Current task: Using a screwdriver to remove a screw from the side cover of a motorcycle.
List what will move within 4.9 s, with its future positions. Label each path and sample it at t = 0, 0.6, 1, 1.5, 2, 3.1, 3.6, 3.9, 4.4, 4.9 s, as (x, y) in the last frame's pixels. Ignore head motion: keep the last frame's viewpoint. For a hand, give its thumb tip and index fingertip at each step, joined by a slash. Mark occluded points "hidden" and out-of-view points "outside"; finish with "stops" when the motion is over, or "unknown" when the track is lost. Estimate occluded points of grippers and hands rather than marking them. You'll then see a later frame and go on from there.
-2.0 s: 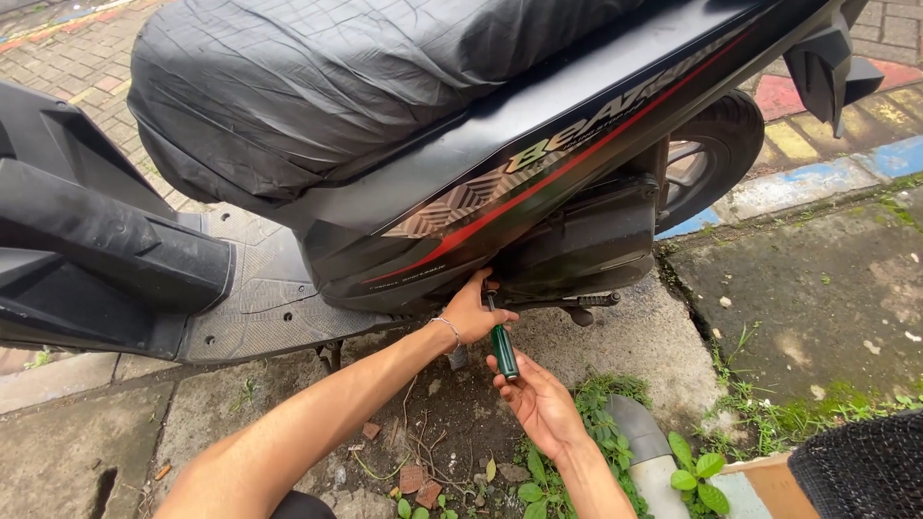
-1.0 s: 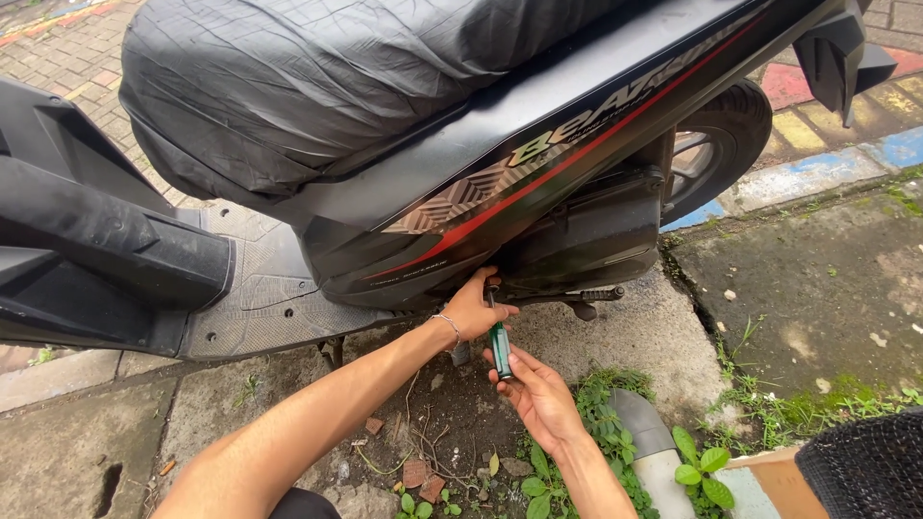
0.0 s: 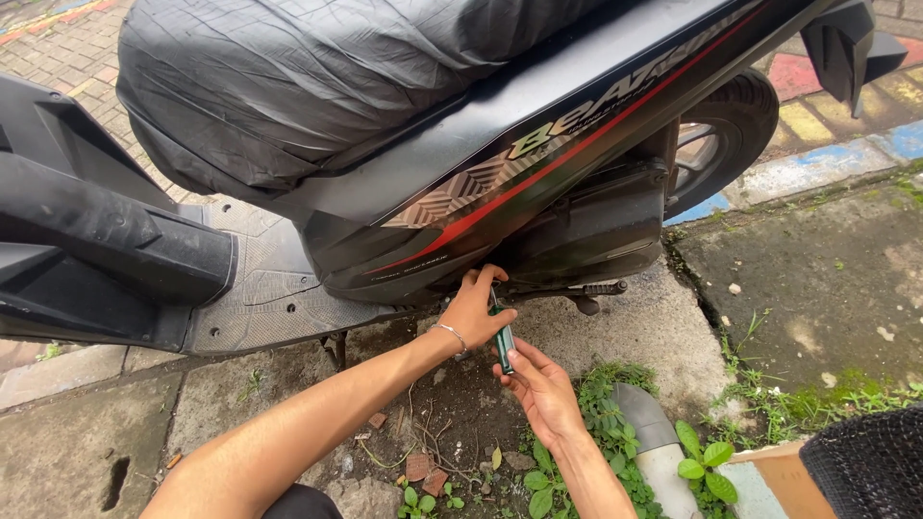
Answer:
left hand: (514, 312)/(504, 284) (519, 321)/(485, 327) (512, 314)/(505, 331) (523, 323)/(485, 322) (517, 319)/(502, 313) (524, 326)/(494, 320) (517, 321)/(496, 311) stops
right hand: (509, 359)/(508, 340) (501, 361)/(511, 338) (530, 349)/(508, 343) (506, 360)/(511, 338) (525, 351)/(502, 350) (502, 365)/(496, 350) (522, 350)/(506, 339) (509, 356)/(515, 334) (525, 349)/(516, 331) (503, 355)/(516, 334)

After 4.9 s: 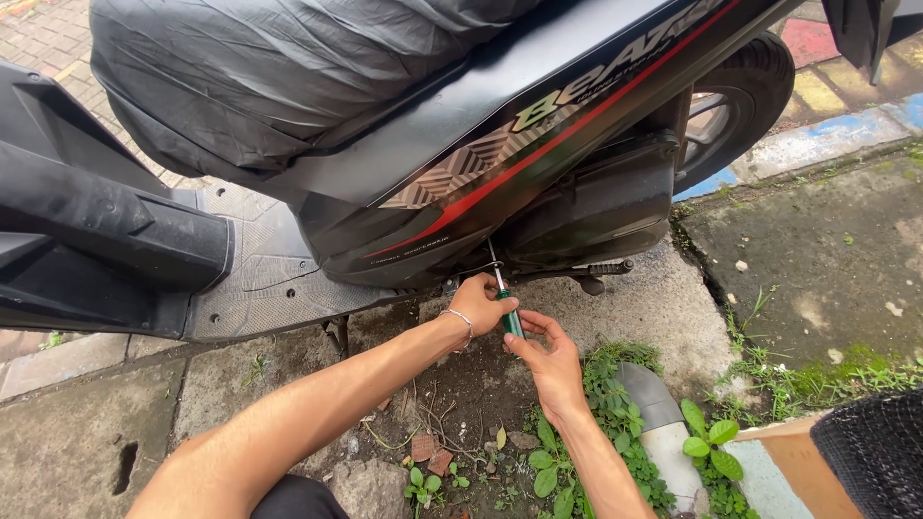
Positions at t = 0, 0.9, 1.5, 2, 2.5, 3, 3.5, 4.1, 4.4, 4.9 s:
green-handled screwdriver: (503, 296) (494, 312) (441, 326) (421, 338) (425, 336) (431, 339) (429, 339) (448, 330) (505, 327) (509, 328)
left hand: (515, 302)/(504, 291) (497, 314)/(501, 295) (451, 334)/(450, 341) (423, 352)/(426, 343) (431, 355)/(433, 344) (436, 355)/(439, 344) (434, 357)/(438, 345) (456, 346)/(459, 333) (519, 339)/(510, 328) (497, 311)/(484, 258)
right hand: (508, 337)/(521, 315) (532, 279)/(517, 271) (510, 253)/(495, 237) (518, 250)/(497, 232) (514, 253)/(495, 233) (510, 251)/(493, 233) (506, 249)/(493, 234) (521, 299)/(498, 293) (512, 364)/(515, 326) (521, 361)/(513, 335)

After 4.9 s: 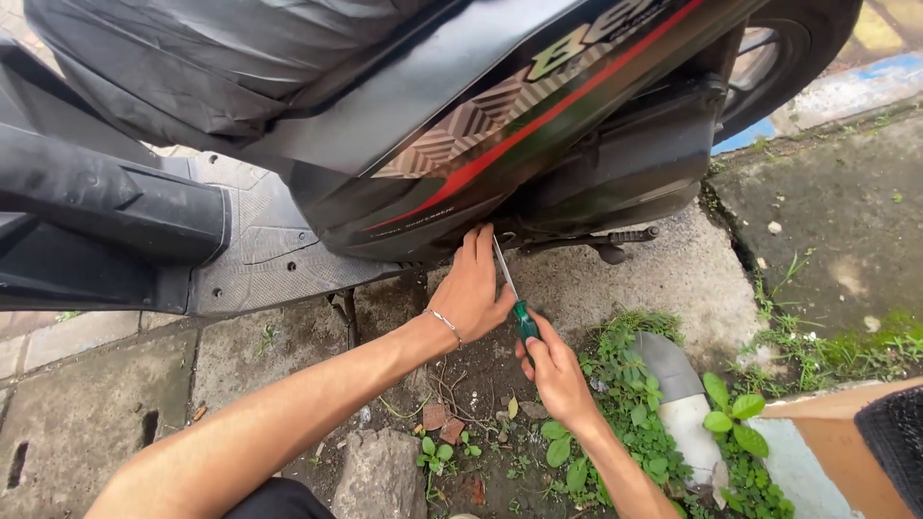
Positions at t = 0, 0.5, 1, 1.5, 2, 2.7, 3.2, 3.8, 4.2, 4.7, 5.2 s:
green-handled screwdriver: (519, 304) (521, 297) (514, 281) (513, 282) (512, 281) (507, 284) (511, 280) (512, 280) (513, 295) (507, 321) (524, 317)
left hand: (506, 287)/(492, 229) (497, 277)/(494, 224) (494, 277)/(500, 219) (494, 276)/(502, 218) (492, 279)/(505, 215) (500, 276)/(511, 226) (501, 277)/(516, 226) (502, 280)/(514, 229) (508, 268)/(511, 234) (512, 276)/(498, 223) (522, 262)/(522, 272)
right hand: (532, 339)/(524, 311) (534, 335)/(514, 322) (526, 320)/(513, 291) (525, 321)/(512, 292) (524, 318)/(509, 290) (523, 317)/(506, 296) (512, 321)/(523, 293) (516, 323)/(526, 300) (512, 351)/(526, 321) (505, 377)/(518, 348) (572, 332)/(582, 301)

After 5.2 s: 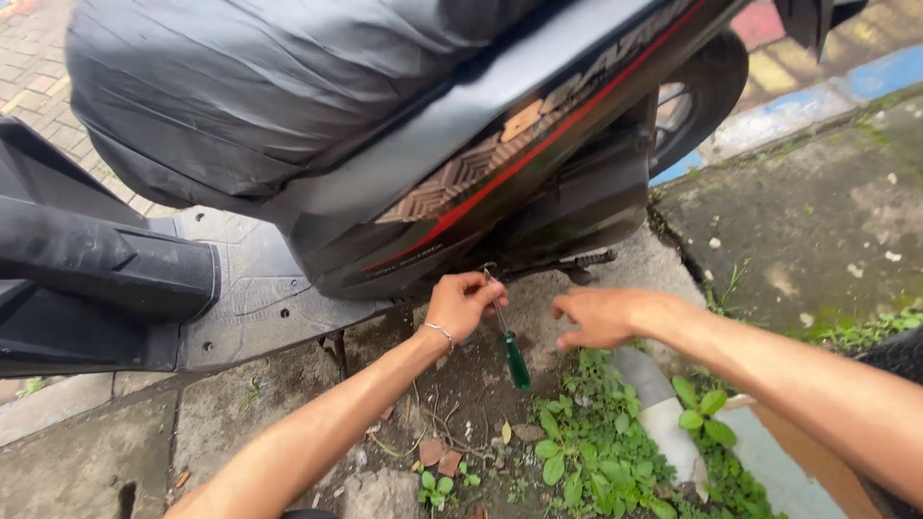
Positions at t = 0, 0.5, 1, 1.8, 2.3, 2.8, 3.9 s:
green-handled screwdriver: (508, 332) (476, 311) (400, 321) (419, 367) (422, 388) hidden hidden
left hand: (501, 284)/(502, 292) (474, 260)/(487, 283) (406, 235)/(419, 276) (447, 257)/(450, 296) (468, 261)/(466, 299) (466, 252)/(470, 290) (449, 234)/(451, 273)
right hand: (550, 341)/(556, 314) (475, 244)/(480, 243) (484, 244)/(495, 233) (482, 239)/(476, 251) (479, 241)/(478, 245) (479, 266)/(483, 260) (489, 196)/(469, 204)

